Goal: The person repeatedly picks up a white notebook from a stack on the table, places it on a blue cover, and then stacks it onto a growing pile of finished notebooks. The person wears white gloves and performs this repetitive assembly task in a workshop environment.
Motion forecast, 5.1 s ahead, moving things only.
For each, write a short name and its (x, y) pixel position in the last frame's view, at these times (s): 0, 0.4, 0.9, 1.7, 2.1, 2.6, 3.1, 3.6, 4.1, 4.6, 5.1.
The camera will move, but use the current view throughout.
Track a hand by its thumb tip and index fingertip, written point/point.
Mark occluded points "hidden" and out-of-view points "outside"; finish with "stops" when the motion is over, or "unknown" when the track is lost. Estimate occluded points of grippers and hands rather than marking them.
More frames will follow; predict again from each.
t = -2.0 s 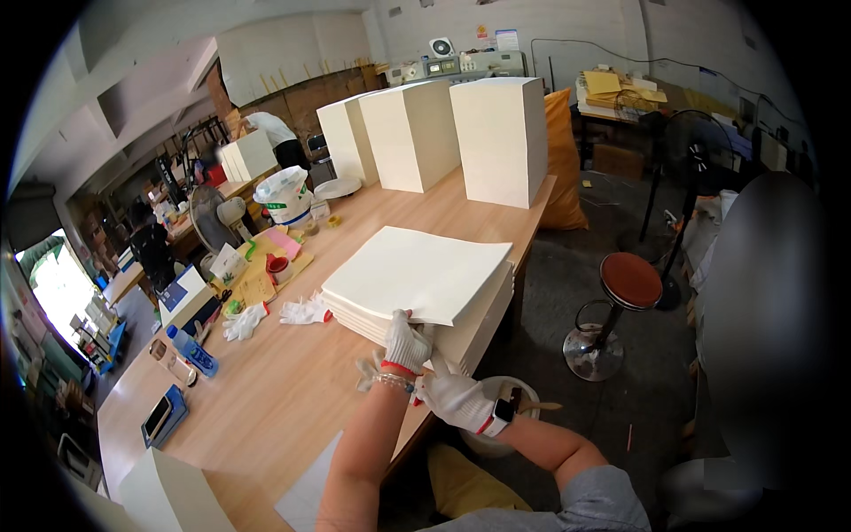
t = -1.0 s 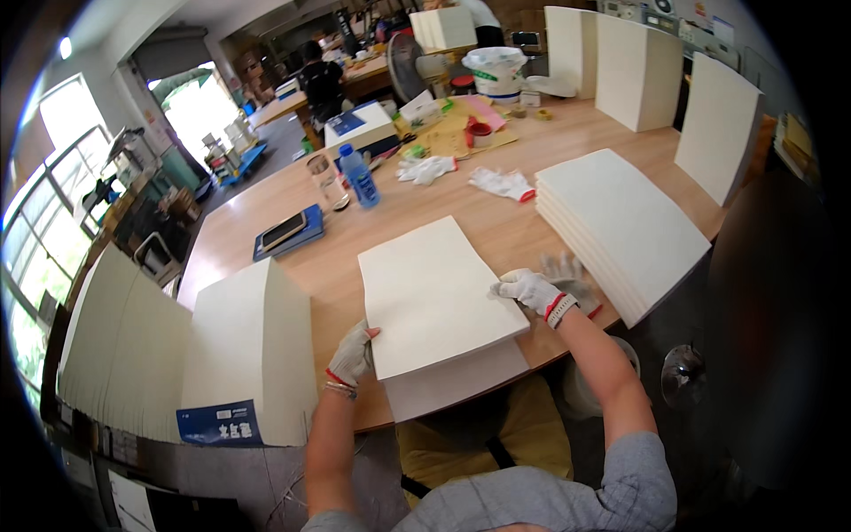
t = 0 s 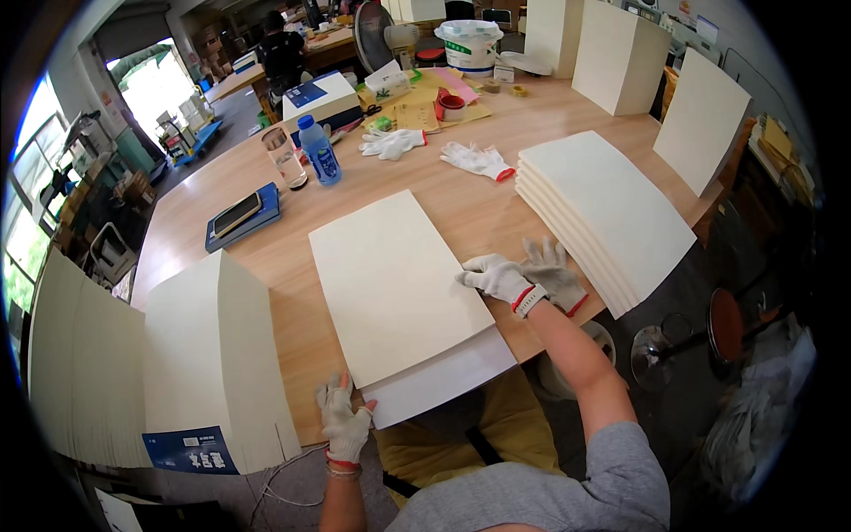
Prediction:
blue cover strip with white back: (440, 378) (440, 378) (440, 378) (440, 378) (440, 378) (447, 373) (425, 348) (412, 339) (419, 338) (434, 338) (424, 337)
dirty work glove with red cuff: (555, 275) (555, 275) (555, 275) (555, 275) (555, 275) (555, 275) (555, 275) (555, 275) (543, 269) (353, 400) (548, 278)
left hand: (371, 406)/(344, 376) (370, 408)/(346, 378) (370, 406)/(345, 377) (376, 405)/(349, 370) (404, 421)/(399, 360) (400, 421)/(402, 365) (376, 376)/(370, 361) (369, 355)/(355, 356) (380, 348)/(446, 317) (385, 346)/(449, 323) (388, 347)/(420, 319)
right hand: (456, 277)/(462, 279) (455, 279)/(459, 275) (455, 280)/(461, 276) (460, 280)/(466, 277) (466, 315)/(463, 312) (464, 311)/(465, 311) (470, 315)/(467, 313) (454, 313)/(466, 308) (518, 278)/(519, 260) (352, 410)/(352, 397) (479, 279)/(484, 273)

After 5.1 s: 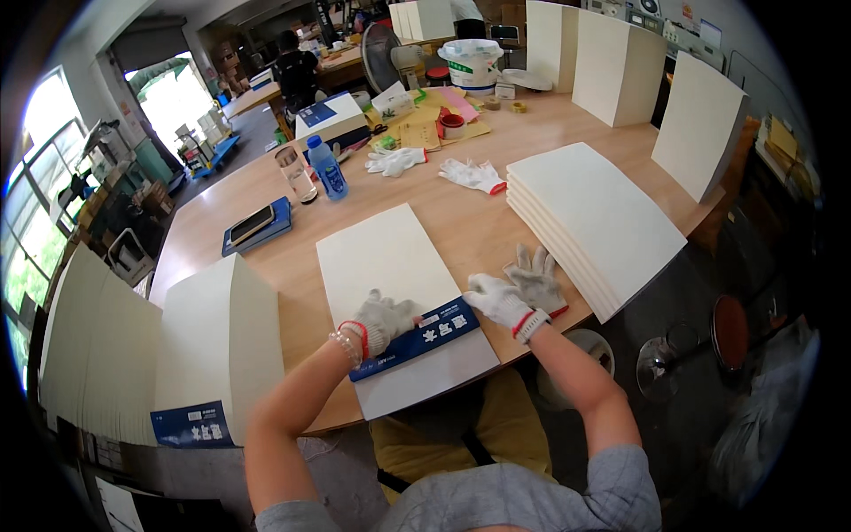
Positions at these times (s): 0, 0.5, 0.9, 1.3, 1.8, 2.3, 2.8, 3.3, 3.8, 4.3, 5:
white notebook: (388, 279) (377, 287) (305, 311) (192, 373) (192, 341) stops
white notebook: (598, 217) (598, 217) (598, 217) (598, 217) (598, 217) (598, 217) (598, 217) (598, 217) (605, 216) (604, 207) (599, 197)
blue cover strip with white back: (416, 339) (392, 341) (310, 386) (196, 426) (186, 428) stops
left hand: (382, 348)/(413, 323) (387, 343)/(390, 362) (323, 394)/(315, 383) (187, 428)/(162, 439) (293, 442)/(265, 428) (426, 350)/(431, 327) (356, 409)/(343, 379) (541, 321)/(555, 289) (594, 281)/(627, 248) (597, 265)/(604, 218) (583, 220)/(589, 226)
right hand: (469, 287)/(476, 281) (433, 255)/(431, 270) (382, 272)/(376, 264) (222, 327)/(239, 317) (382, 407)/(373, 399) (427, 426)/(425, 411) (500, 349)/(497, 343) (584, 340)/(587, 325) (615, 350)/(616, 337) (669, 265)/(658, 267) (675, 258)/(664, 261)

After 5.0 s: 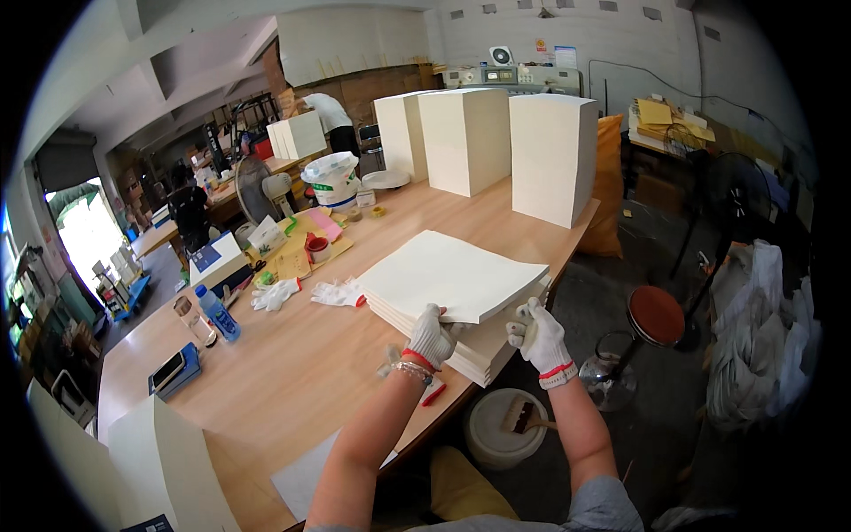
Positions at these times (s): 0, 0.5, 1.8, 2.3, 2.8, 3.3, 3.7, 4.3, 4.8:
white notebook: (452, 275) (350, 363) (296, 411) stops
blue cover strip with white back: (312, 476) (312, 476) (312, 476) (312, 476) (312, 476) (319, 476) (322, 476) (332, 458) (311, 452)
left hand: (437, 303)/(446, 306) (293, 402)/(304, 396) (304, 507)/(279, 488) (316, 504)/(284, 469) (330, 508)/(304, 461) (385, 467)/(379, 462) (383, 463)/(378, 461) (324, 489)/(318, 474) (290, 472)/(280, 476)
right hand: (536, 301)/(526, 307) (421, 322)/(410, 335) (349, 395)/(350, 389) (346, 411)/(351, 408) (350, 424)/(353, 422) (353, 423)/(354, 420) (352, 424)/(353, 419) (354, 424)/(356, 421) (351, 429)/(362, 418)

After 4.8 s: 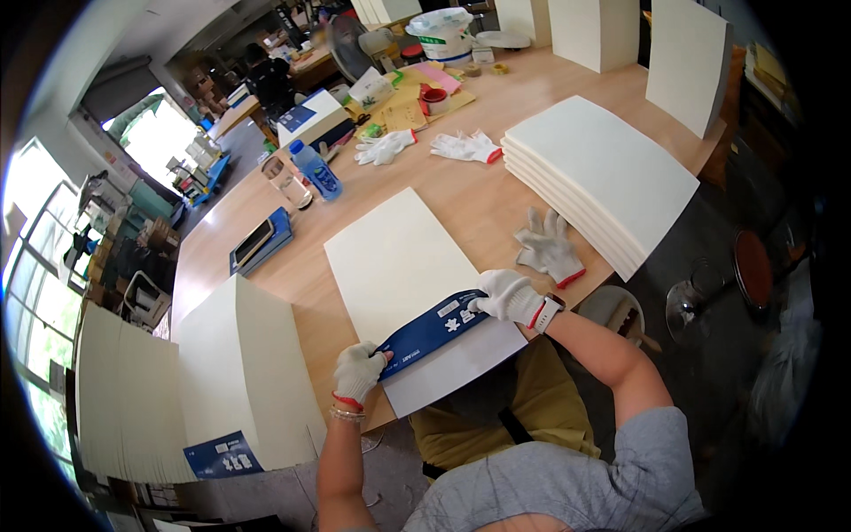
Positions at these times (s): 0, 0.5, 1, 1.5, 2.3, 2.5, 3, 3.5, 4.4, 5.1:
white notebook: (402, 277) (399, 266) (399, 266) (399, 266) (368, 284) (283, 318) (215, 391) (205, 375) stops
white notebook: (605, 173) (605, 173) (605, 173) (605, 173) (605, 173) (605, 173) (605, 173) (605, 173) (619, 158) (571, 174)
blue cover strip with white back: (428, 335) (439, 327) (444, 326) (434, 329) (377, 346) (302, 409) (224, 463) (218, 458) stops
dirty work glove with red cuff: (549, 249) (545, 243) (383, 395) (561, 249) stops
left hand: (390, 354)/(376, 359) (399, 347)/(456, 311) (401, 348)/(457, 317) (395, 347)/(437, 307) (364, 355)/(370, 362) (301, 422)/(289, 413) (215, 460)/(200, 472) (235, 448)/(223, 441) (585, 175)/(610, 200) (500, 197)/(513, 200)
right hand: (469, 307)/(482, 294) (530, 248)/(529, 239) (380, 396)/(378, 387) (483, 264)/(493, 251) (422, 240)/(420, 240) (352, 266)/(350, 260) (227, 365)/(253, 345) (447, 316)/(434, 305) (606, 290)/(607, 282) (620, 251)/(596, 246)

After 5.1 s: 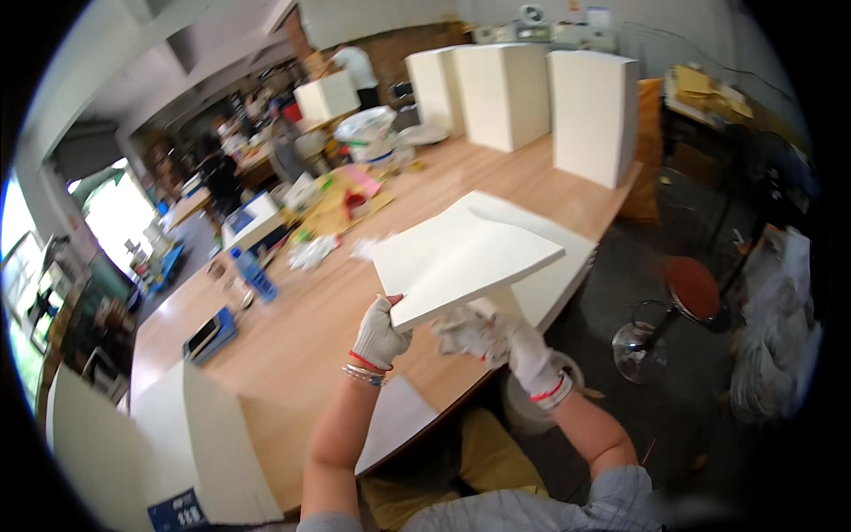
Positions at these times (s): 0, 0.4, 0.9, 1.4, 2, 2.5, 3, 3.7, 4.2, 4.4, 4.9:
white notebook: (459, 263) (341, 368) (333, 371) (335, 372) (327, 373) stops
blue cover strip with white back: (392, 419) (392, 419) (392, 419) (392, 419) (392, 419) (370, 449) (370, 449) (371, 445) (388, 430) (371, 422) (358, 413)
left hand: (394, 295)/(406, 296) (299, 406)/(303, 394) (299, 413)/(297, 414) (337, 473)/(310, 454) (358, 475)/(324, 432) (424, 439)/(409, 424) (425, 427)/(417, 425) (415, 422)/(411, 426) (381, 451)/(374, 430) (325, 451)/(322, 440) (323, 437)/(311, 422)
right hand: (507, 324)/(487, 323) (388, 347)/(391, 353) (379, 351)/(385, 352) (382, 355)/(388, 353) (379, 378)/(386, 374) (384, 385)/(388, 381) (382, 384)/(386, 380) (385, 383)/(387, 381) (381, 383)/(389, 382) (385, 382)/(388, 383) (384, 386)/(395, 371)

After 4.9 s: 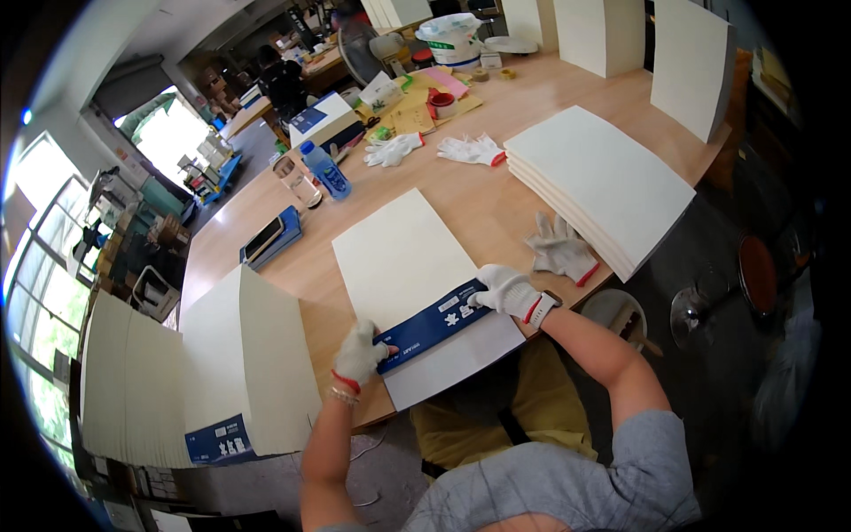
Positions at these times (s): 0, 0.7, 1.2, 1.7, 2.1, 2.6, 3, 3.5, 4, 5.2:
white notebook: (408, 273) (409, 262) (409, 262) (403, 273) (374, 268) (195, 366) (214, 370) (190, 357) hidden hidden
blue cover strip with white back: (432, 325) (453, 320) (446, 324) (433, 316) (398, 320) (231, 414) (241, 421) hidden hidden hidden
dirty work glove with red cuff: (562, 250) (397, 362) (552, 255) (560, 254) stops
wooden glue brush: (634, 330) (634, 330) (634, 330) (634, 330) (634, 330) (634, 330) (634, 330) (634, 330) (634, 330) (673, 353)
white glue bucket: (612, 326) (612, 326) (612, 326) (612, 326) (612, 326) (612, 326) (612, 326) (612, 326) (612, 326) (595, 338)
left hand: (393, 349)/(382, 330) (413, 331)/(455, 304) (403, 344)/(457, 308) (415, 346)/(440, 349) (380, 334)/(386, 339) (210, 436)/(184, 444) (217, 434)/(200, 443) (363, 389)/(334, 348) (576, 222)/(586, 227) (572, 368)/(575, 364)
right hand: (468, 298)/(481, 282) (396, 384)/(394, 375) (536, 266)/(534, 262) (453, 254)/(458, 259) (429, 230)/(426, 232) (242, 312)/(250, 305) (254, 336)/(241, 322) (521, 279)/(521, 254) (606, 320)/(600, 306) (683, 379)/(677, 374)

